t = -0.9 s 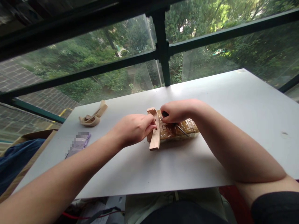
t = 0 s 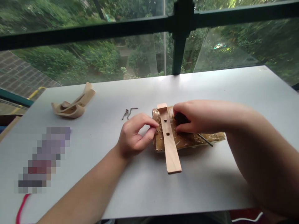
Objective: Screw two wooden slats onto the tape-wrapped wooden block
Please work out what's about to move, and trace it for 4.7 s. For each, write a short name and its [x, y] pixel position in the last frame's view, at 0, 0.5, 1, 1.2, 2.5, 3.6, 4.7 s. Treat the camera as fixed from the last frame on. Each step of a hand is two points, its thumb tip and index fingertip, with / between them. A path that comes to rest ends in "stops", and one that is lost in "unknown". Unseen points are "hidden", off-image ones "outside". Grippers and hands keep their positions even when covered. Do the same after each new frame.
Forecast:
black-handled screwdriver: [188, 124] [184, 124] [182, 124] [182, 124] [182, 123] [170, 109] [170, 113]
left hand: [153, 130]/[157, 128] [156, 130]/[162, 125] [157, 129]/[163, 125] [157, 129]/[163, 125] [163, 137]/[167, 135] [166, 138]/[160, 125] [166, 136]/[165, 133]
right hand: [179, 129]/[180, 125] [175, 131]/[180, 124] [169, 130]/[180, 123] [172, 131]/[178, 124] [172, 128]/[177, 123] [158, 111]/[166, 105] [161, 121]/[159, 116]

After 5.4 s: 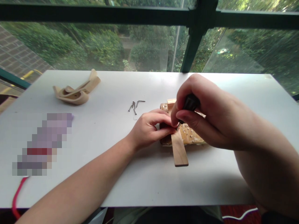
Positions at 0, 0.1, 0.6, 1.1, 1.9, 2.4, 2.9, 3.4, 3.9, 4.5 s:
black-handled screwdriver: [189, 106] [189, 106] [187, 105] [187, 105] [186, 105] [186, 109] [192, 110] [195, 110] [196, 111] [193, 111]
left hand: [175, 130]/[176, 128] [175, 130]/[176, 127] [175, 129]/[175, 128] [174, 129]/[175, 128] [174, 130]/[175, 127] [175, 130]/[178, 126] [175, 129]/[177, 126] [172, 127]/[178, 122] [169, 125]/[173, 122] [172, 131]/[177, 126]
right hand: [179, 113]/[176, 109] [179, 113]/[177, 109] [178, 112]/[177, 108] [180, 113]/[181, 109] [179, 113]/[181, 108] [193, 117]/[177, 106] [186, 117]/[191, 114] [178, 114]/[203, 121] [178, 114]/[204, 123] [182, 117]/[200, 120]

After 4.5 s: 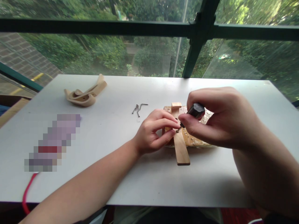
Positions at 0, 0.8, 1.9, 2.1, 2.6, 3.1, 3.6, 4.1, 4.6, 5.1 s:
black-handled screwdriver: [193, 114] [176, 121] [173, 117] [176, 118] [177, 118] [176, 116] [180, 113] [180, 115] [186, 114] [183, 114]
right hand: [183, 119]/[199, 123] [188, 121]/[167, 114] [182, 120]/[156, 108] [182, 121]/[159, 111] [187, 121]/[160, 110] [185, 122]/[156, 107] [181, 119]/[161, 99] [185, 121]/[161, 106] [178, 120]/[167, 104] [189, 119]/[166, 104]

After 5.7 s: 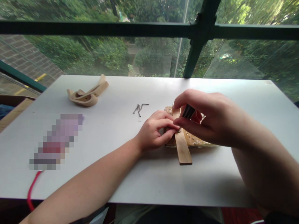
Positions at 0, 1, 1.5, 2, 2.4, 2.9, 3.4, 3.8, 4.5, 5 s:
black-handled screwdriver: [187, 113] [187, 114] [186, 118] [183, 116] [189, 121] [188, 119] [189, 111] [188, 117] [194, 115] [190, 115]
left hand: [174, 129]/[179, 129] [175, 130]/[179, 129] [174, 130]/[177, 130] [174, 129]/[177, 131] [174, 131]/[178, 129] [174, 130]/[177, 130] [174, 130]/[179, 131] [174, 131]/[177, 131] [176, 138]/[178, 135] [176, 137]/[175, 137]
right hand: [181, 121]/[177, 114] [178, 122]/[183, 121] [185, 127]/[172, 124] [190, 126]/[169, 113] [181, 130]/[186, 129] [181, 124]/[176, 123] [191, 120]/[179, 110] [180, 128]/[184, 126] [181, 118]/[178, 116] [189, 121]/[183, 123]

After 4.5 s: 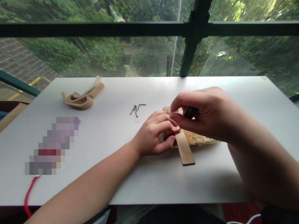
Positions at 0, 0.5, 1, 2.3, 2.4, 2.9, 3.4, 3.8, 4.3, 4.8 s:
black-handled screwdriver: [189, 114] [185, 114] [195, 116] [192, 118] [193, 117] [183, 115] [189, 116] [184, 113] [183, 113] [185, 118]
right hand: [176, 117]/[174, 115] [184, 120]/[178, 122] [181, 122]/[194, 122] [180, 125]/[173, 122] [180, 121]/[174, 120] [182, 124]/[168, 112] [180, 126]/[187, 124] [175, 120]/[166, 111] [190, 121]/[172, 112] [182, 128]/[179, 125]

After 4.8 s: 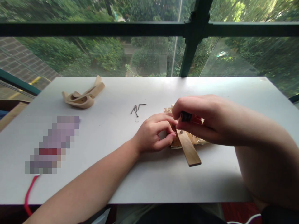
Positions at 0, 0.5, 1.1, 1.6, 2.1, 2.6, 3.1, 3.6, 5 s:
black-handled screwdriver: [185, 118] [182, 118] [186, 110] [188, 114] [191, 113] [188, 119] [182, 116] [186, 117] [188, 112]
left hand: [173, 135]/[172, 136] [183, 147]/[181, 129] [182, 142]/[183, 130] [180, 142]/[183, 128] [180, 143]/[183, 124] [179, 141]/[181, 127] [180, 142]/[183, 126] [180, 142]/[182, 127] [181, 144]/[183, 127]
right hand: [182, 127]/[179, 125] [178, 129]/[180, 129] [180, 118]/[182, 118] [192, 121]/[180, 119] [182, 122]/[193, 119] [179, 128]/[171, 125] [194, 122]/[168, 112] [187, 126]/[176, 118] [193, 123]/[177, 110]

